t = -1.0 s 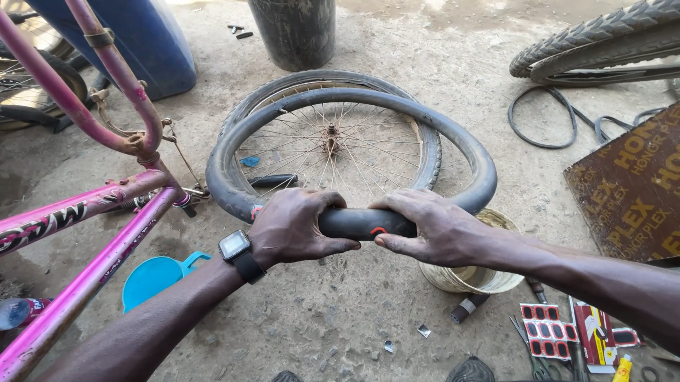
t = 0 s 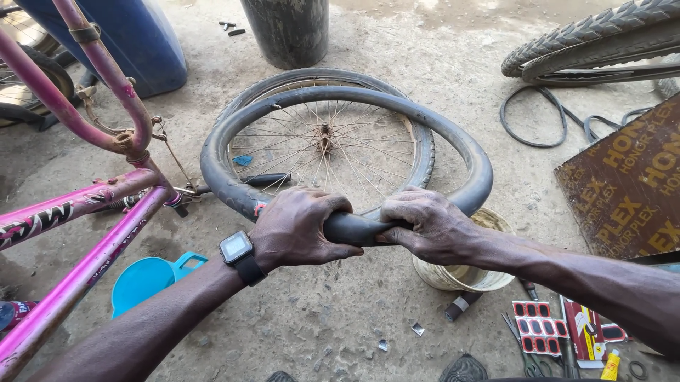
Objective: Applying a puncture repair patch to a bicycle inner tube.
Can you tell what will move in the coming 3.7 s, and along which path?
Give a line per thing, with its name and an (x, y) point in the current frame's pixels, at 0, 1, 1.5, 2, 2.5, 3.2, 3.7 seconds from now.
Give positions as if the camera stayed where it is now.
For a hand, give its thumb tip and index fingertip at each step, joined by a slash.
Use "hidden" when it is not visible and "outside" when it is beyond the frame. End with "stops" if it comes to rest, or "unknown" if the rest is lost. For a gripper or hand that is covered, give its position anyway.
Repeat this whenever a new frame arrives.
black bicycle inner tube: (355, 228) (347, 210) (346, 224) (345, 226) (348, 219) (353, 223) (352, 213)
left hand: (358, 252)/(348, 217) (348, 238)/(336, 201) (355, 250)/(343, 213) (353, 251)/(344, 214) (349, 244)/(339, 208) (356, 247)/(347, 211) (350, 238)/(339, 211)
right hand: (375, 231)/(387, 231) (377, 225)/(371, 199) (374, 231)/(386, 234) (374, 232)/(387, 235) (372, 235)/(376, 215) (379, 230)/(381, 224) (388, 240)/(375, 200)

